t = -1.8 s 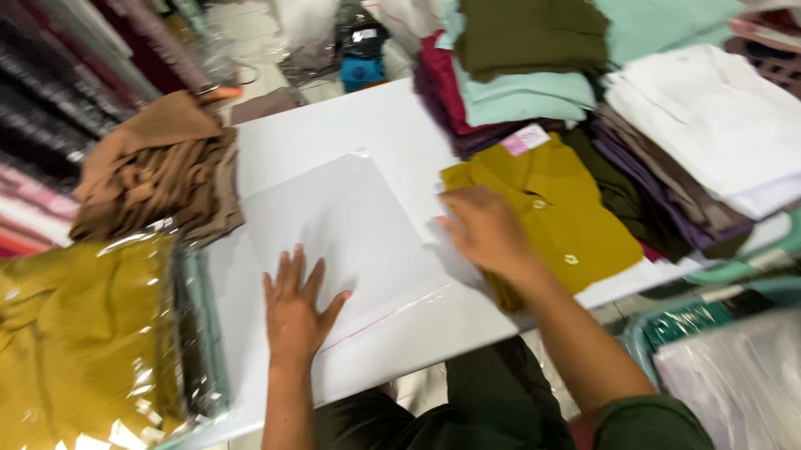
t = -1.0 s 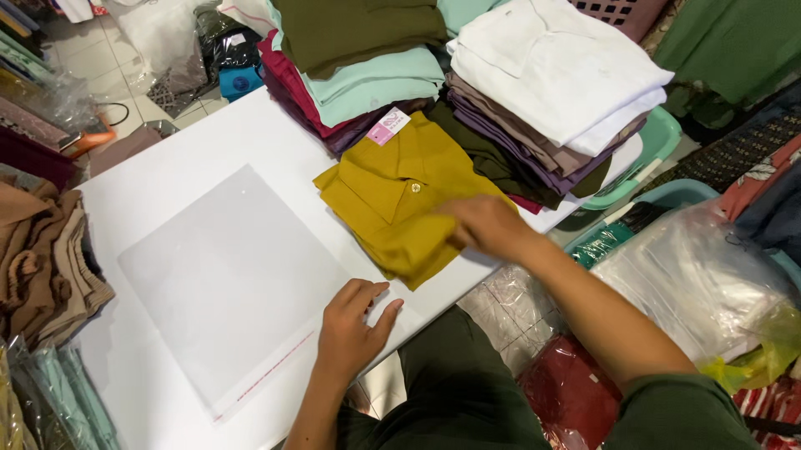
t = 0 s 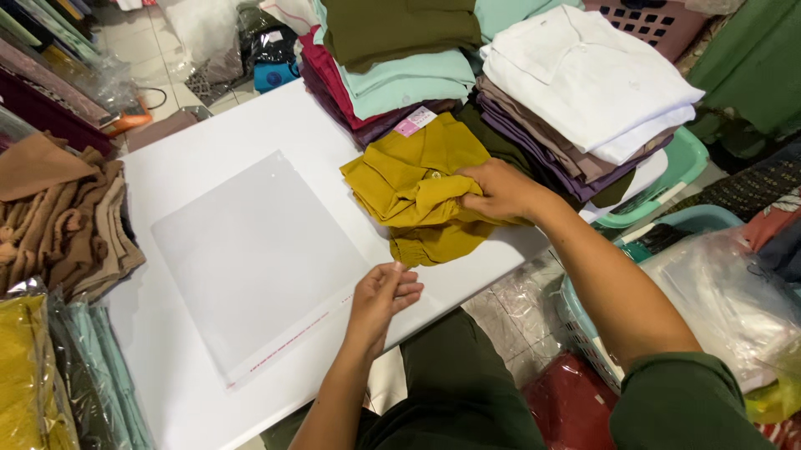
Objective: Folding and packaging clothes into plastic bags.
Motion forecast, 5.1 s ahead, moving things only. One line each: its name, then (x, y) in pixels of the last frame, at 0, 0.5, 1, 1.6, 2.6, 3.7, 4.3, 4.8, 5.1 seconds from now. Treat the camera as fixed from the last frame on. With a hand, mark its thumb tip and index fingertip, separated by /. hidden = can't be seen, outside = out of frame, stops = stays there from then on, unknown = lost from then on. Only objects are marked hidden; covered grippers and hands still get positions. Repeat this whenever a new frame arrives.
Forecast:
mustard yellow garment with pink tag: (423, 190) (428, 186) (424, 190) (423, 200) (420, 236) (428, 227) (423, 223) (404, 207) (409, 204)
left hand: (396, 263)/(406, 267) (397, 225)/(418, 232) (413, 251)/(388, 236) (415, 205)/(389, 213) (374, 222)/(354, 227) (392, 209)/(353, 221) (391, 217)/(349, 206) (326, 147)/(377, 182) (344, 171)/(374, 189)
right hand: (463, 196)/(450, 192) (463, 178)/(449, 176) (465, 196)/(453, 184) (468, 202)/(486, 179) (417, 138)/(420, 150) (455, 209)/(480, 200) (442, 199)/(464, 187) (366, 235)/(419, 179) (398, 231)/(424, 179)

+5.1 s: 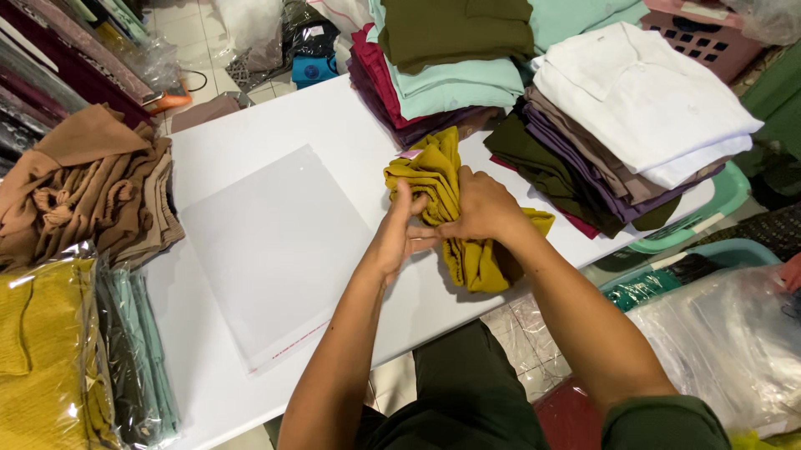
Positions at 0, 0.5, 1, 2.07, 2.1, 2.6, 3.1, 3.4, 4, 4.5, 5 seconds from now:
mustard yellow garment with pink tag: (453, 210) (461, 204) (426, 211) (380, 249) (383, 251) (394, 246) (373, 230) (360, 228) (329, 204) (331, 186) (294, 177)
clear plastic bag: (278, 256) (278, 256) (277, 223) (275, 204) (274, 204) (269, 195) (251, 185) (255, 178) (285, 182) (302, 173) (286, 184)
left hand: (401, 172)/(418, 192) (387, 279)/(378, 263) (317, 281)/(312, 283) (333, 247)/(320, 210) (333, 251)/(323, 213) (283, 250)/(287, 200) (291, 258)/(292, 197) (302, 275)/(324, 218) (336, 268)/(372, 217) (334, 252)/(338, 239) (335, 269)/(342, 262)
right hand: (435, 236)/(465, 186) (451, 207)/(470, 175) (419, 211)/(420, 188) (403, 267)/(374, 221) (406, 271)/(373, 222) (401, 255)/(372, 227) (353, 252)/(376, 216) (345, 225)/(358, 201) (347, 212)/(344, 180) (339, 207)/(355, 143) (295, 185)/(313, 145)

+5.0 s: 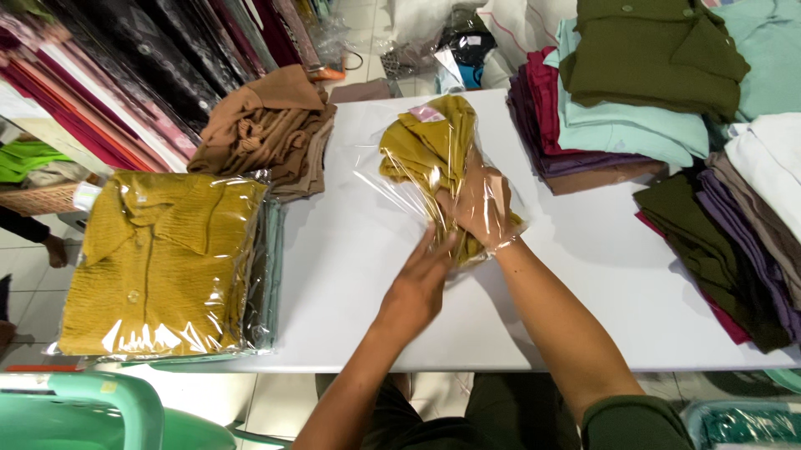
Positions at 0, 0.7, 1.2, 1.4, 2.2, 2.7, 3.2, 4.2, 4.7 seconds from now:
mustard yellow garment with pink tag: (438, 172) (422, 207) (435, 209) (436, 209) (431, 204) stops
clear plastic bag: (436, 177) (423, 191) (428, 194) (428, 195) (416, 194) (413, 197) (421, 199) (425, 198) (428, 197)
left hand: (447, 268)/(455, 264) (400, 253)/(404, 247) (422, 244)/(415, 231) (420, 244)/(425, 237) (407, 245)/(408, 237) (395, 258)/(399, 249) (324, 226)/(341, 228) (350, 197)/(359, 200) (362, 203)/(367, 217)
right hand: (436, 180)/(465, 149) (416, 204)/(453, 155) (432, 206)/(427, 195) (437, 186)/(442, 154) (391, 194)/(385, 187) (365, 217)/(356, 199) (363, 227)/(352, 209) (425, 216)/(449, 168) (432, 236)/(460, 189)

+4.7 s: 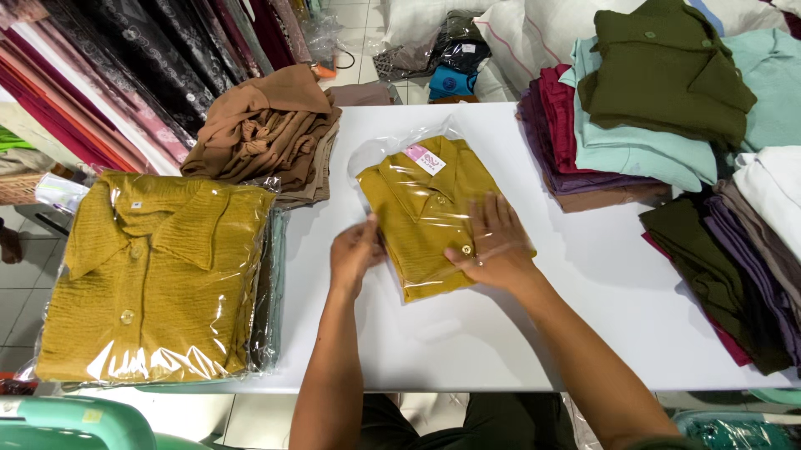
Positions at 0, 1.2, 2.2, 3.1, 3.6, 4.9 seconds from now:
mustard yellow garment with pink tag: (441, 215) (420, 190) (411, 180) (430, 216) (440, 212) (437, 202)
clear plastic bag: (441, 210) (424, 199) (417, 186) (434, 221) (440, 211) (440, 210)
left hand: (373, 214)/(374, 227) (420, 241)/(405, 234) (291, 221)/(305, 227) (378, 225)/(364, 219) (391, 231)/(379, 233) (380, 293)/(378, 296)
right hand: (445, 251)/(472, 203) (450, 246)/(415, 216) (365, 246)/(389, 195) (475, 199)/(473, 204) (495, 218)/(502, 213) (394, 282)/(391, 280)

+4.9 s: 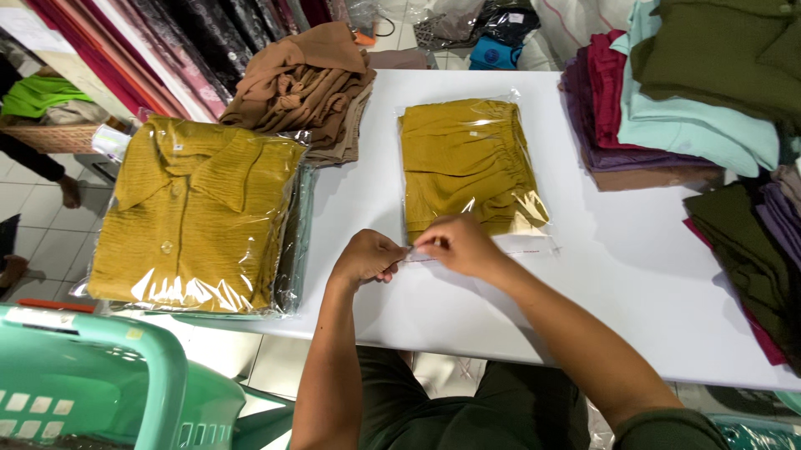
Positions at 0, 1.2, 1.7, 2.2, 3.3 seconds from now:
right hand: (418, 245)/(415, 243) (412, 255)/(415, 259) (408, 252)/(412, 259) (412, 251)/(412, 250) (428, 267)/(432, 268)

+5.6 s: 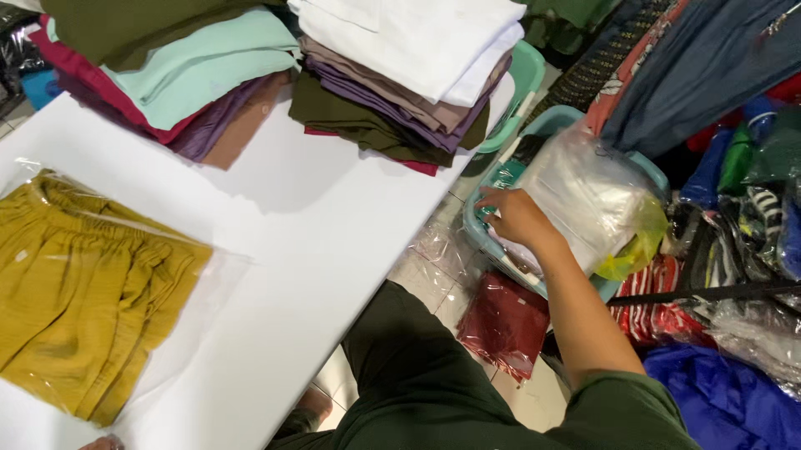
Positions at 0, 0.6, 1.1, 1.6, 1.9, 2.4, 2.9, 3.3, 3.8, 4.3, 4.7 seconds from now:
mustard yellow garment with pink tag: (88, 294) (88, 294) (88, 294) (88, 294) (88, 294) (88, 294) (88, 294) (88, 294) (77, 299) (16, 334) (63, 371)
clear plastic bag: (100, 300) (100, 300) (132, 264) (132, 268) (133, 261) (143, 255) (150, 251) (142, 257) (134, 252) (103, 265) (147, 297)
right hand: (494, 216)/(478, 207) (362, 207)/(350, 202) (238, 248)/(231, 259) (238, 263)/(244, 263) (224, 247)/(222, 251) (228, 237)/(228, 241) (232, 258)/(244, 239) (197, 272)/(171, 266) (127, 372)/(74, 336) (40, 337)/(50, 346) (25, 239)/(65, 268)

